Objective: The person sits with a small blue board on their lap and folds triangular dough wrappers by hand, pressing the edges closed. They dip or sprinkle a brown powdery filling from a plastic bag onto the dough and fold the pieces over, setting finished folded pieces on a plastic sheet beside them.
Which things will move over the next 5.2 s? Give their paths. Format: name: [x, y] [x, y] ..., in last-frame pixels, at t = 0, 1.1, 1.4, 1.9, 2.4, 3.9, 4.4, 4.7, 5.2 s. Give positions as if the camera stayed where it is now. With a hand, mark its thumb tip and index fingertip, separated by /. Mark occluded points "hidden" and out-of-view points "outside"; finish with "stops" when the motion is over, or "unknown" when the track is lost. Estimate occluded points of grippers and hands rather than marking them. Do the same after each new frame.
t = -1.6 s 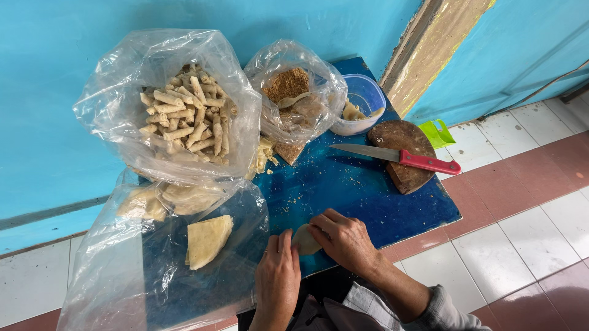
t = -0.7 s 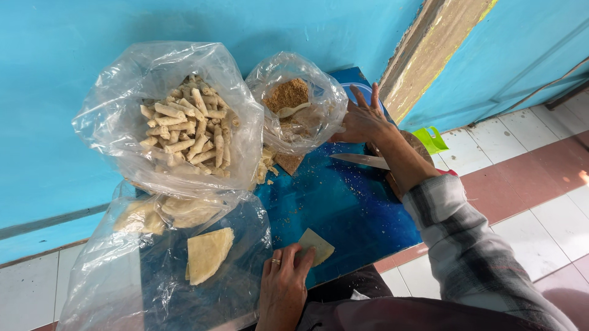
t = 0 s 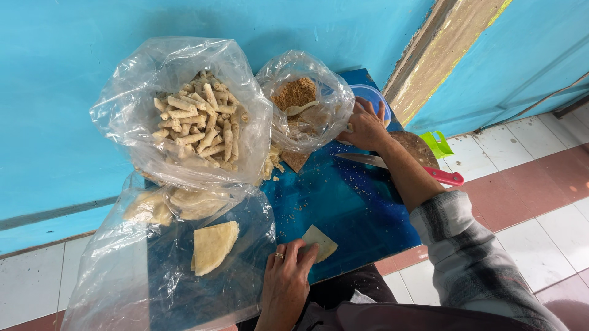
small translucent plastic spoon: [298, 109] [298, 109] [298, 109] [298, 109] hidden [317, 144] [322, 237] stops
left hand: [302, 266]/[313, 247] [307, 260]/[313, 245] [307, 262]/[314, 245] [307, 260]/[312, 246] [314, 272]/[316, 255] [299, 251]/[294, 234] [298, 259]/[305, 239] [303, 266]/[309, 246] [302, 266]/[310, 249]
right hand: [334, 140]/[335, 121] [339, 228]/[318, 221] [336, 239]/[314, 229] [353, 222]/[334, 220] [306, 107]/[308, 105] [342, 147]/[334, 144] [342, 238]/[333, 229] [345, 240]/[335, 231] [348, 238]/[338, 229]

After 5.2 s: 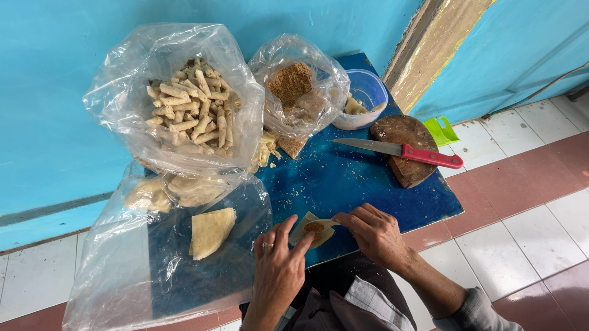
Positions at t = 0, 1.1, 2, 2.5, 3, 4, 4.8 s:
small translucent plastic spoon: [321, 223] [295, 99] stops
left hand: [303, 252]/[309, 235] [297, 242]/[292, 240] [306, 239]/[304, 232] [308, 249]/[308, 235] [305, 232]/[302, 232] [306, 227]/[304, 223] [306, 232]/[308, 223]
right hand: [348, 224]/[337, 216] [334, 240]/[342, 228] [329, 238]/[325, 228] [316, 251]/[313, 236] [312, 235]/[316, 230] [315, 232]/[314, 223] [316, 236]/[318, 219]

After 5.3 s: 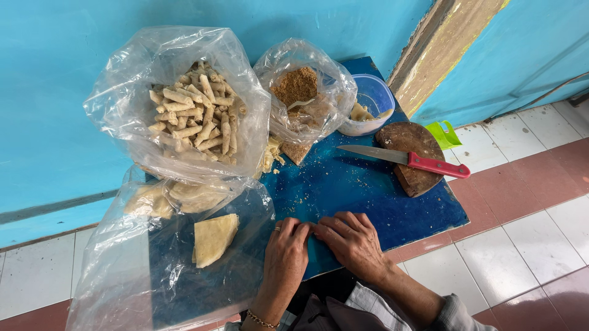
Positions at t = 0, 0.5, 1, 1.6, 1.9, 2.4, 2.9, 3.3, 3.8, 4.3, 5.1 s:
triangular dough wrapper: hidden hidden [226, 230] [223, 236] [225, 207] [311, 235] [321, 237] stops
left hand: [308, 234]/[308, 226] [305, 231]/[301, 231] [221, 257]/[206, 247] [225, 242]/[207, 236] [225, 244]/[207, 234] [285, 250]/[278, 235] [316, 261]/[312, 252] stops
right hand: [322, 237]/[314, 225] [309, 235]/[308, 225] [219, 152]/[188, 145] [224, 230]/[227, 221] [228, 197]/[226, 201] [330, 257]/[313, 243] [343, 140]/[343, 109] [342, 137]/[336, 111] [343, 135]/[349, 119] [340, 240]/[316, 223] [346, 223]/[318, 217]

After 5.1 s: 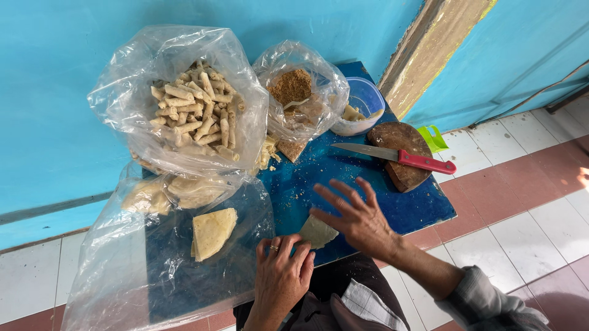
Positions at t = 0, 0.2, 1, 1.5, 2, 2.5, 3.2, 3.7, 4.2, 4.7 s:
small translucent plastic spoon: [295, 104] [295, 104] [295, 103] [295, 102] [299, 103] [290, 106] [312, 165] [319, 231] stops
left hand: [312, 256]/[307, 246] [312, 256]/[307, 247] [312, 259]/[310, 248] [302, 249]/[297, 241] [301, 251]/[294, 242] [300, 250]/[292, 244] [298, 247]/[292, 245] [308, 246]/[295, 219] [306, 247]/[295, 223] [296, 251]/[289, 245]
right hand: [340, 221]/[313, 215] [340, 215]/[314, 210] [301, 106]/[297, 104] [317, 97]/[312, 97] [318, 102]/[314, 99] [304, 100]/[299, 100] [341, 162]/[333, 161] [351, 233]/[339, 227] [345, 244]/[341, 234] [344, 246]/[340, 237]

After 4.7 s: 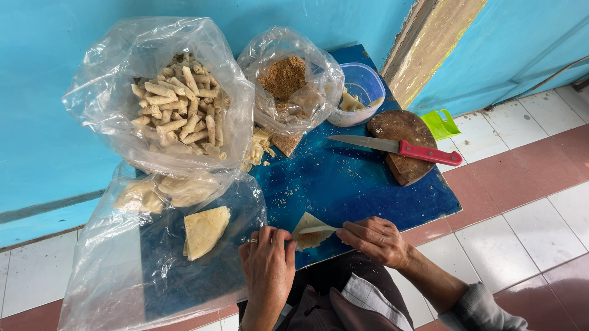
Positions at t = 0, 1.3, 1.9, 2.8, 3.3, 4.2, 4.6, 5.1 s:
small translucent plastic spoon: [317, 230] [287, 78] stops
triangular dough wrapper: [311, 233] [314, 231] [312, 230] [308, 224] [308, 223] [311, 221] [307, 219] [306, 213]
left hand: [295, 245]/[288, 240] [304, 241]/[298, 240] [305, 241]/[300, 228] [304, 228]/[301, 227] [306, 233]/[305, 226] [302, 229]/[304, 222] [301, 225]/[304, 216] [303, 220]/[303, 209]
right hand: [344, 240]/[340, 231] [301, 133]/[300, 120] [325, 233]/[330, 225] [310, 231]/[314, 222] [310, 228]/[315, 221] [315, 229]/[315, 217] [315, 226]/[315, 216] [319, 224]/[311, 212]

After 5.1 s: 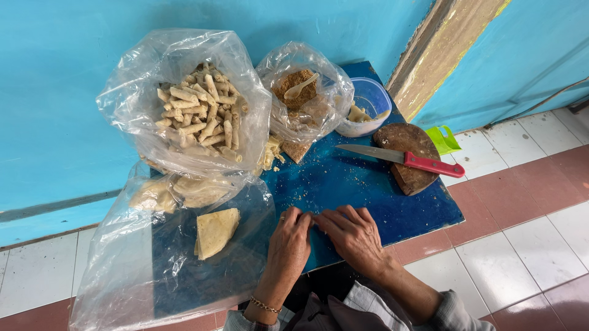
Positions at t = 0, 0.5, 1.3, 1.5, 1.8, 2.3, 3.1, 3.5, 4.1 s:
triangular dough wrapper: [313, 218] [301, 225] hidden hidden hidden hidden hidden hidden hidden
triangular dough wrapper: hidden [220, 230] [221, 230] [221, 231] [223, 227] [227, 224] [315, 199] [305, 229] [311, 230]
left hand: [308, 227]/[309, 215] [292, 222]/[291, 231] [227, 248]/[210, 239] [230, 247]/[212, 238] [223, 244]/[212, 238] [230, 249]/[211, 231] [220, 248]/[213, 234] [290, 244]/[290, 231] [289, 246]/[292, 232]
right hand: [324, 231]/[316, 219] [306, 229]/[301, 218] [233, 240]/[227, 232] [234, 239]/[230, 234] [230, 238]/[231, 231] [228, 214]/[229, 209] [321, 202]/[321, 198] [316, 226]/[316, 224] [304, 257]/[300, 236]

